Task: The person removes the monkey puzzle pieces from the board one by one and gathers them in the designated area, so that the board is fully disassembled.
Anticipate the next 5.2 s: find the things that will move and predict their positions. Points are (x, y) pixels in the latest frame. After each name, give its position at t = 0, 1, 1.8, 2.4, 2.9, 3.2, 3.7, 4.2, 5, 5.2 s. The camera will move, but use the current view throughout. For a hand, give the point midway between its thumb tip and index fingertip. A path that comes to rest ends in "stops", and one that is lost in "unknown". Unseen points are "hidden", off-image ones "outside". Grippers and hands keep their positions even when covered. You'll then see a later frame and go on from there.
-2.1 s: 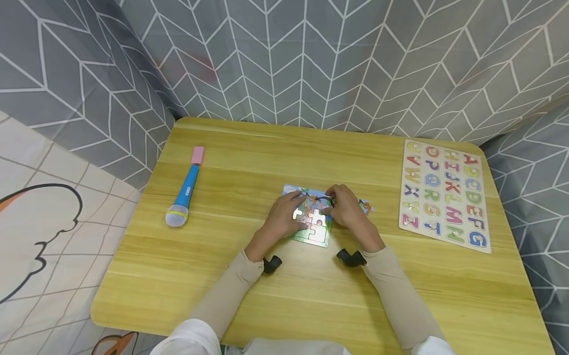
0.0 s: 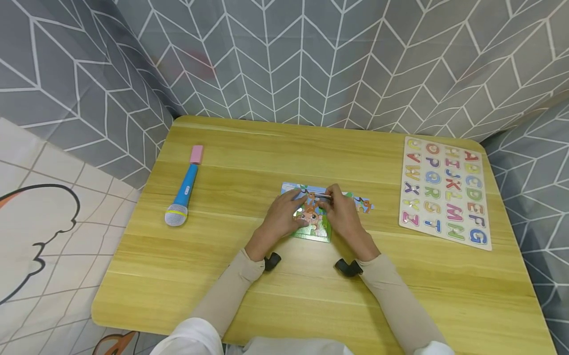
puzzle corner piece with sky and tree branch: (324, 197) (361, 187) (381, 205) stops
right hand: (322, 199) (361, 187) (385, 198) (389, 203) (385, 204) (364, 206) (317, 210) (303, 218) (298, 227) (298, 228)

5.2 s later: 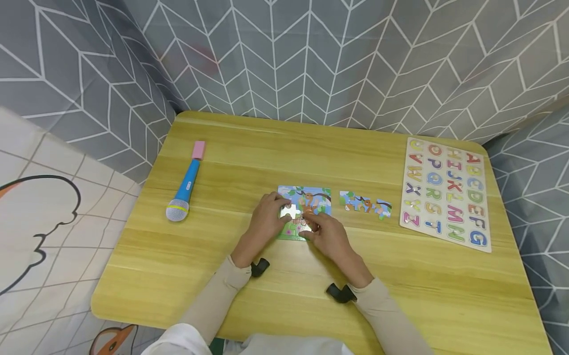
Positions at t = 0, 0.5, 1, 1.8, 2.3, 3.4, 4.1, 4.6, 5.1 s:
puzzle edge piece with small house: (290, 210) (290, 210) (288, 209) (288, 210) (287, 209) (285, 214) (321, 215) (341, 214) (346, 213)
right hand: (299, 226) (297, 226) (297, 225) (290, 214) (286, 212) (285, 215) (323, 207) (345, 207) (351, 208)

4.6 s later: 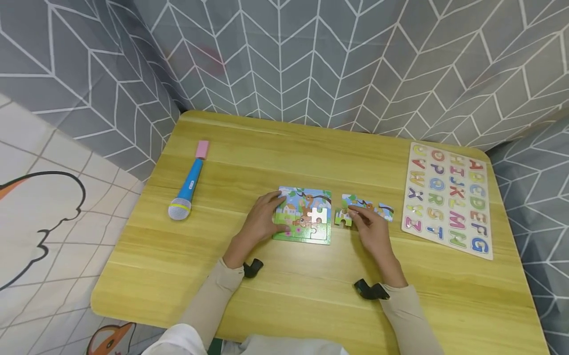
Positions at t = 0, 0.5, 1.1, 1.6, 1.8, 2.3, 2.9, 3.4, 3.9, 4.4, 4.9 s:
right hand: (347, 210) (353, 211) (357, 209) (355, 211) (354, 211) (342, 211) (314, 227) stops

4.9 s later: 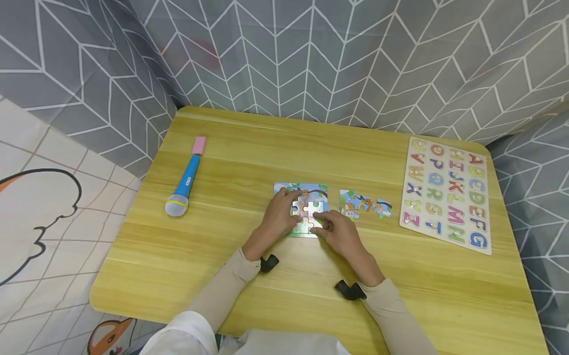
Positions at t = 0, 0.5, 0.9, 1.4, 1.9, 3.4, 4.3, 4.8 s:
puzzle piece with orange monkey: (301, 208) (301, 207) (300, 207) (299, 206) (300, 208) (323, 214) (365, 220) (365, 219)
right hand: (310, 224) (309, 224) (310, 224) (303, 206) (302, 204) (327, 208) (370, 216) (371, 215)

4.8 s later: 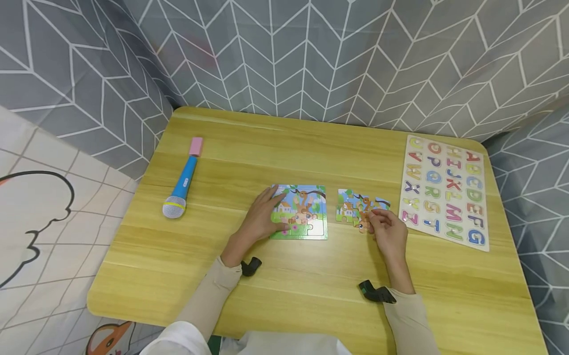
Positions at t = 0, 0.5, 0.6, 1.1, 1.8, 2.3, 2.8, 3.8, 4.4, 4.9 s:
right hand: (369, 213) (366, 214) (366, 214) (368, 211) (340, 209) (315, 210) stops

